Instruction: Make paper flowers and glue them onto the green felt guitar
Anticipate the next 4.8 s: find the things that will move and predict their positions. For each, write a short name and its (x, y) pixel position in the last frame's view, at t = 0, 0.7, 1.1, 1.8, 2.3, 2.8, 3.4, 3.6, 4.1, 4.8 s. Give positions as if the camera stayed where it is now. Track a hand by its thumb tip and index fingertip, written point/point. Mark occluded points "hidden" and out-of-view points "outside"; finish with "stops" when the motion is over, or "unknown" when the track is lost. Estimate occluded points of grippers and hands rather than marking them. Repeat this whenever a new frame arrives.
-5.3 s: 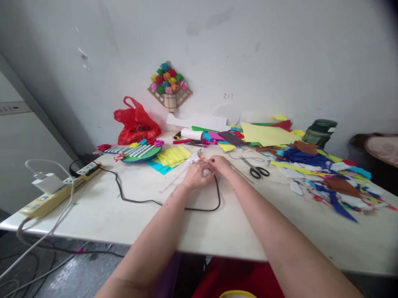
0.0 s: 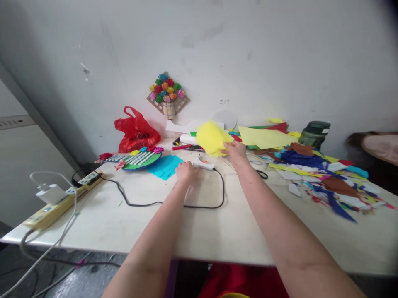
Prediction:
white hot glue gun: (202, 165) (196, 162) (195, 163) (197, 164) (195, 162) (192, 160) (194, 160) (196, 159) (201, 157) (208, 140)
stack of yellow tissue paper squares: (213, 138) (218, 140) (219, 143) (220, 146) (219, 144) (208, 169) (217, 180) (217, 182) (218, 185) (219, 188)
left hand: (197, 168)/(190, 167) (186, 164)/(187, 163) (208, 168)/(202, 163) (202, 173)/(206, 168) (195, 172)/(201, 167) (192, 173)/(192, 169) (201, 165)/(193, 168) (202, 164)/(194, 168) (202, 163)/(196, 163) (211, 145)/(206, 144)
right hand: (223, 143)/(224, 143) (227, 145)/(231, 146) (228, 149)/(231, 149) (230, 152)/(232, 152) (230, 151)/(233, 151) (225, 169)/(223, 168) (219, 167)/(222, 171) (213, 173)/(212, 172) (213, 180)/(211, 175) (215, 179)/(211, 176)

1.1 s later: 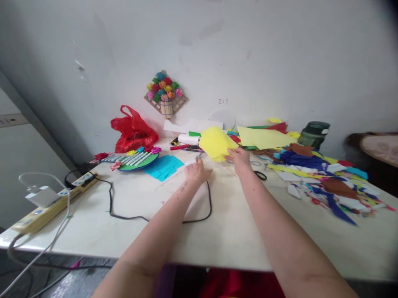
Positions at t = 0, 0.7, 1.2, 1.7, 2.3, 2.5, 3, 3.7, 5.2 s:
white hot glue gun: (192, 164) (194, 165) (191, 163) (189, 161) (191, 161) (192, 160) (197, 158) (203, 140) (187, 155)
stack of yellow tissue paper squares: (217, 143) (218, 147) (217, 144) (206, 170) (215, 181) (214, 183) (216, 186) (216, 189) (212, 186)
left hand: (206, 169)/(200, 163) (199, 174)/(204, 169) (193, 173)/(199, 168) (189, 174)/(189, 169) (198, 165)/(190, 168) (200, 165)/(192, 169) (200, 164)/(194, 163) (209, 145)/(203, 144) (189, 159)/(184, 158)
right hand: (226, 149)/(229, 150) (228, 153)/(230, 153) (228, 152)/(232, 152) (224, 170)/(221, 169) (218, 168)/(220, 172) (211, 174)/(210, 172) (211, 181)/(209, 176) stops

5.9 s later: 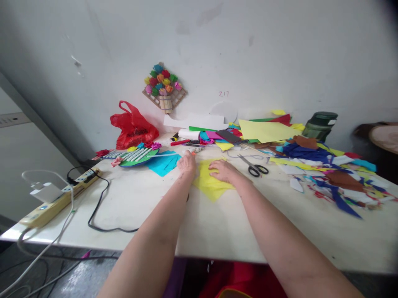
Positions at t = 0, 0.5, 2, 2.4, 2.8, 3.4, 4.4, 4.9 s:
left hand: (193, 155)/(189, 156) (196, 159)/(193, 157) (198, 163)/(193, 158) (193, 160)/(190, 159) (206, 167)/(197, 160) (209, 169)/(200, 159) (223, 186)/(220, 163) (228, 181)/(223, 165)
right hand: (211, 174)/(208, 171) (211, 173)/(208, 170) (213, 171)/(211, 161) stops

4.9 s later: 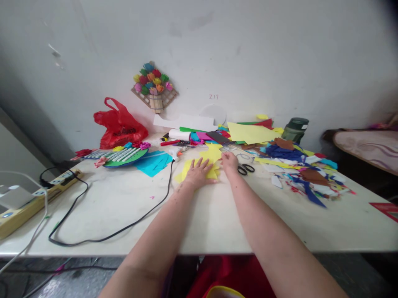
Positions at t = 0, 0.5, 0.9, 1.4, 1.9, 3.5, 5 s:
single yellow tissue paper square: (211, 154) (215, 152) (207, 158) (202, 165) (202, 165) (203, 175) (203, 176)
left hand: (217, 180)/(213, 165) (200, 157)/(197, 155) unknown
right hand: (222, 154)/(221, 156) (225, 149)/(226, 151) (222, 149)/(222, 148) (216, 155)/(217, 155) (216, 150)/(212, 156) (206, 163)/(209, 164) (207, 164)/(205, 162)

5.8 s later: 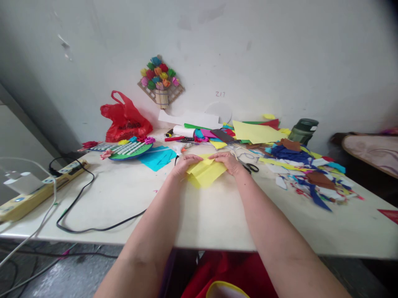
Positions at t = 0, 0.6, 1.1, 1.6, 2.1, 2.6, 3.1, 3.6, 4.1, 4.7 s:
single yellow tissue paper square: (206, 171) (207, 170) (205, 171) (205, 176) (205, 175) (205, 175) (204, 174) (204, 164) (205, 163) (207, 163)
left hand: (199, 160)/(202, 160) (204, 163)/(204, 156) (204, 164)/(204, 159) (206, 165)/(202, 168) (206, 164)/(200, 168) (206, 164)/(194, 167) (203, 159)/(194, 167) (199, 155)/(194, 160) (199, 153)/(197, 158) (204, 156)/(200, 161)
right hand: (215, 160)/(210, 159) (211, 155)/(210, 157) (208, 160)/(212, 163) (207, 164)/(209, 166) (206, 165)/(209, 167) (207, 163)/(212, 166) (207, 164)/(210, 167) (216, 150)/(210, 155) (209, 154)/(207, 156) (205, 159)/(206, 154)

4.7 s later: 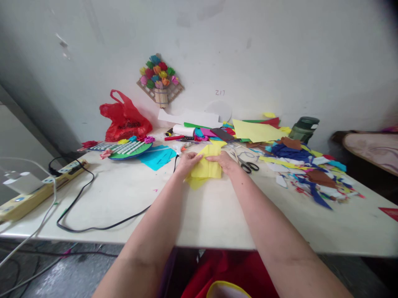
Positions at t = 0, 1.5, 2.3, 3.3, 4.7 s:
right hand: (205, 158)/(206, 153) (201, 166)/(203, 162) (200, 166)/(202, 161) (204, 160)/(207, 161) (206, 156)/(204, 152)

